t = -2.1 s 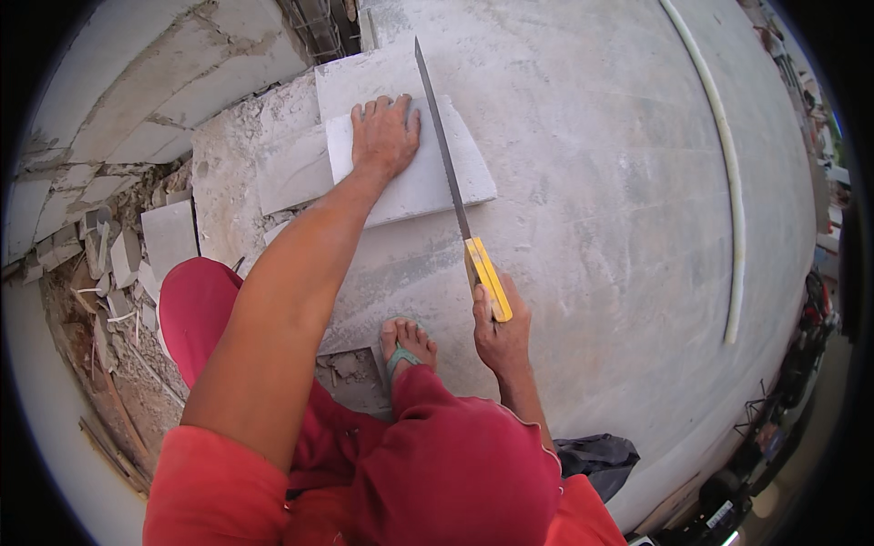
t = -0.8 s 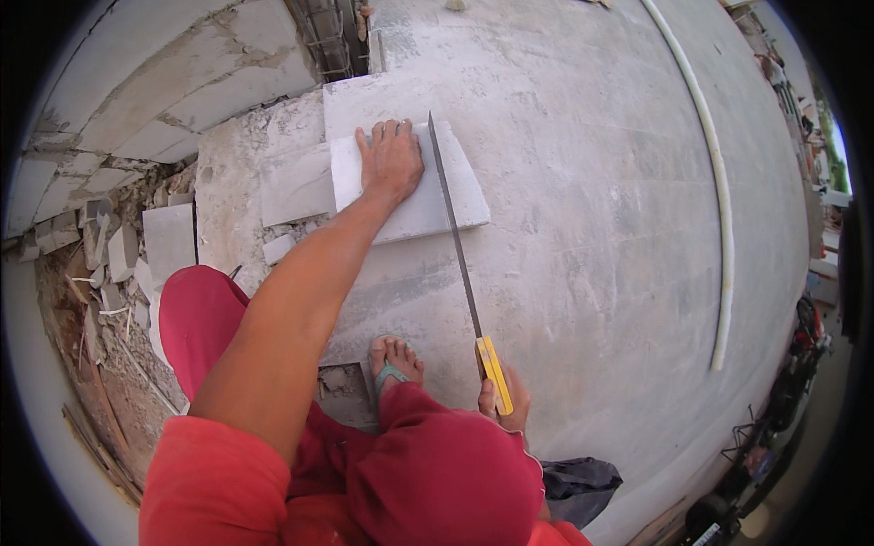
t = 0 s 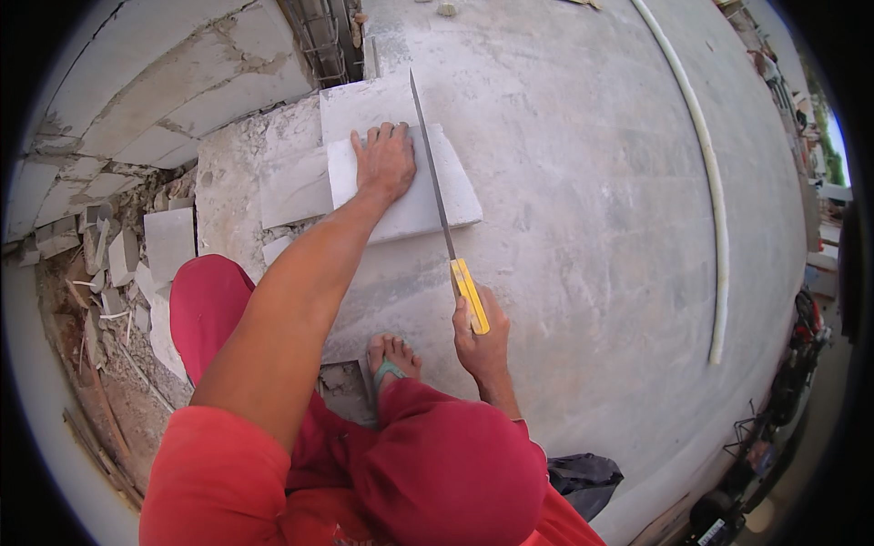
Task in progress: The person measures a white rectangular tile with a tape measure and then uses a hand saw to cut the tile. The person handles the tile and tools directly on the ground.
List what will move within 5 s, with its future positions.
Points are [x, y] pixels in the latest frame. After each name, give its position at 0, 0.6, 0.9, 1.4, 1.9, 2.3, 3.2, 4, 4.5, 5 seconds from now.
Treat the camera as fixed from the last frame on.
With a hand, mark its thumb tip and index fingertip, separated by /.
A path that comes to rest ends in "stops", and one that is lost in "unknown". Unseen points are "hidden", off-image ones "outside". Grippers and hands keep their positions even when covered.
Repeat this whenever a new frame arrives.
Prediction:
hand saw with yellow handle: [442, 216] [461, 272] [448, 201] [445, 199] [447, 199] [449, 200] [454, 245] [466, 288] [466, 282] [468, 252]
left hand: [413, 142]/[406, 126] [416, 143]/[406, 127] [418, 143]/[409, 127] [421, 144]/[411, 130] [418, 143]/[408, 131] [420, 140]/[410, 130] [421, 142]/[411, 130] [418, 141]/[409, 129] [421, 141]/[411, 133] [431, 144]/[424, 132]
right hand: [466, 307]/[470, 288] [479, 361]/[484, 340] [464, 289]/[467, 272] [465, 278]/[466, 281] [466, 290]/[466, 277] [466, 289]/[465, 278] [477, 335]/[481, 320] [483, 372]/[488, 353] [470, 346]/[468, 337] [484, 330]/[483, 320]

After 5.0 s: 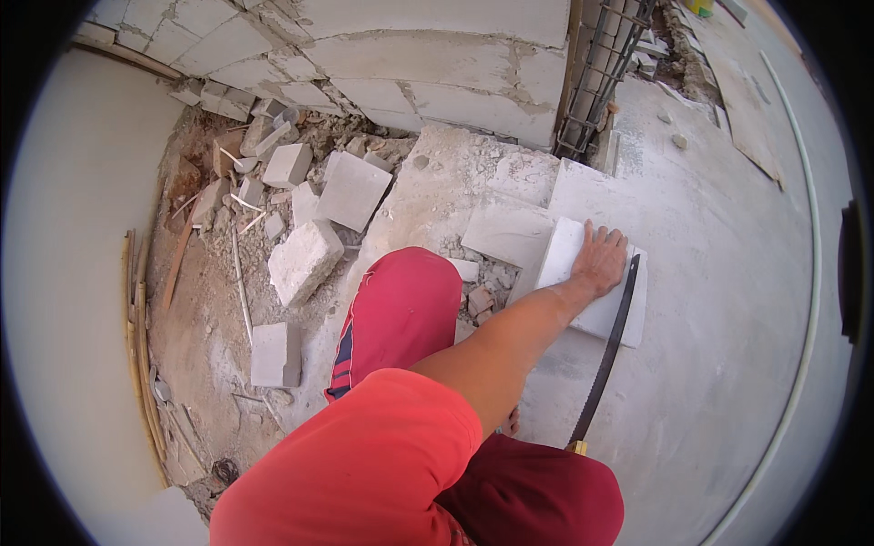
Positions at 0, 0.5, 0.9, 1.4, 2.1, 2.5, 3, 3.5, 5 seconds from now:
hand saw with yellow handle: [608, 363] [606, 361] [603, 353] [597, 367] [600, 350] [587, 389] [585, 387] [590, 386] [605, 342]
right hand: [584, 429]/[585, 421] [587, 425]/[580, 426] [583, 420]/[578, 424] [571, 436]/[582, 425] [577, 430]/[585, 419] [560, 464]/[569, 453] [558, 464]/[564, 453] [564, 458]/[574, 445] [577, 416]/[585, 406]

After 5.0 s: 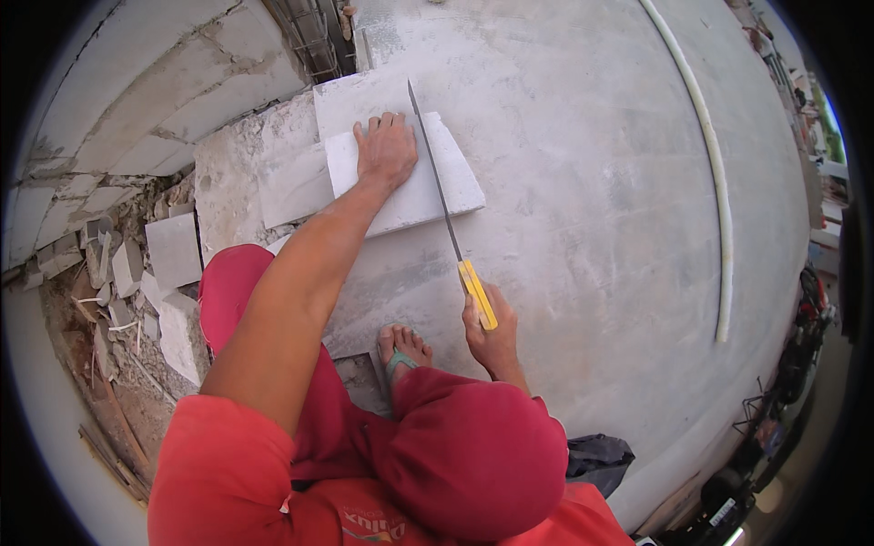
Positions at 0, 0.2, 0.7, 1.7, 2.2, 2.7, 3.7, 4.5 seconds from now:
hand saw with yellow handle: [448, 220] [451, 256] [459, 272] [460, 274] [464, 279] [464, 279] [461, 276] [443, 244]
right hand: [470, 305]/[474, 290] [476, 342]/[477, 327] [475, 343]/[482, 325] [480, 365]/[486, 348] [485, 373]/[488, 360] [487, 371]/[491, 355] [484, 375]/[489, 358] [467, 332]/[471, 321]

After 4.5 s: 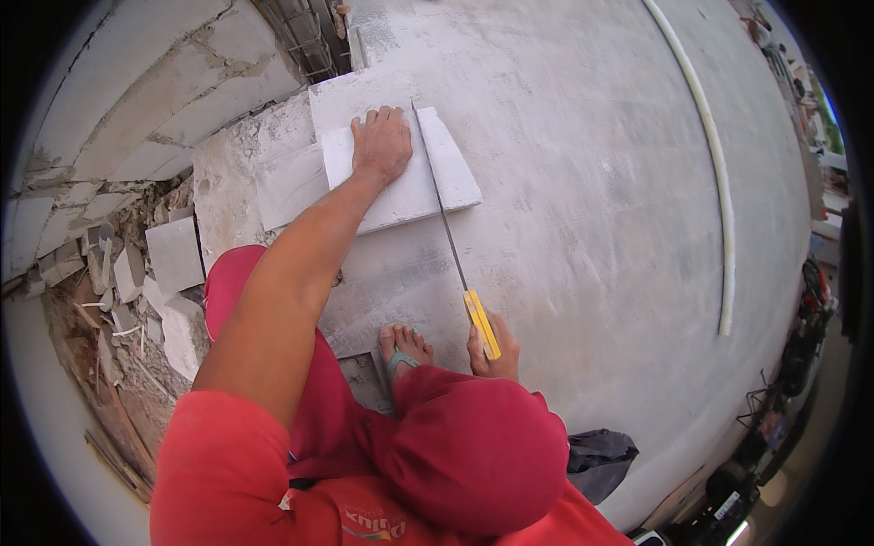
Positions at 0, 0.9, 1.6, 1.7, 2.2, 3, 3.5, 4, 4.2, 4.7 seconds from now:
hand saw with yellow handle: [452, 243] [453, 209] [462, 272] [450, 238] [450, 230] [457, 262] [463, 265] [463, 268] [448, 207] [445, 211]
left hand: [404, 122]/[397, 113] [422, 125]/[413, 113] [410, 125]/[403, 116] [407, 123]/[399, 114] [411, 124]/[402, 113] [412, 125]/[403, 114] [409, 122]/[402, 114] stops
right hand: [475, 333]/[480, 321] [468, 282]/[471, 267] [488, 372]/[495, 357] [471, 318]/[476, 305] [472, 312]/[475, 301] [472, 336]/[479, 319] [484, 350]/[489, 334] [487, 356]/[492, 338] [468, 277]/[473, 266] [466, 283]/[469, 265]

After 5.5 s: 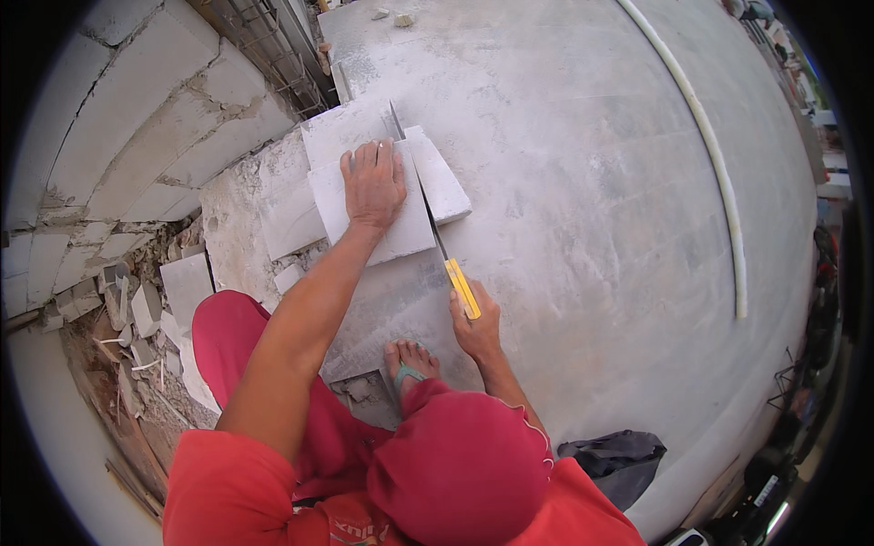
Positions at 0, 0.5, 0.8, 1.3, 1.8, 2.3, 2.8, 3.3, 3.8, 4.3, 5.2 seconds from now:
white square tile block: [374, 207] [401, 241] [377, 251] [366, 258] [374, 256] [372, 258] [208, 253] [130, 321] [138, 313] [141, 315] [180, 297]
hand saw with yellow handle: [434, 229] [473, 262] [441, 296] [424, 279] [416, 252] [418, 262] [505, 229] [378, 248] [293, 247] [310, 234] [295, 240]
white tapered tile offcut: [440, 179] [440, 179] [440, 179] [440, 179] [440, 179] [440, 179] [440, 179] [314, 206] [223, 269] stops
red and black tape measure: hidden hidden [271, 344] [271, 344] [271, 344] [271, 344] [271, 344] [271, 344] [271, 344] [271, 344] [356, 320]
left hand: [396, 159]/[387, 140] [401, 250]/[381, 186] [373, 276]/[352, 212] [362, 282]/[344, 222] [368, 282]/[351, 221] [373, 287]/[351, 228] [213, 288]/[157, 243] [129, 331]/[89, 319] [140, 317]/[104, 303] [146, 320]/[112, 299] [145, 290]/[155, 295]
right hand: [455, 295]/[458, 278] [492, 354]/[500, 332] [477, 395]/[483, 369] [458, 363]/[462, 337] [443, 321]/[446, 307] [451, 331]/[455, 315] [526, 303]/[524, 302] [423, 307]/[429, 303] [347, 303]/[344, 277] [364, 311]/[353, 282] [344, 313]/[342, 301]

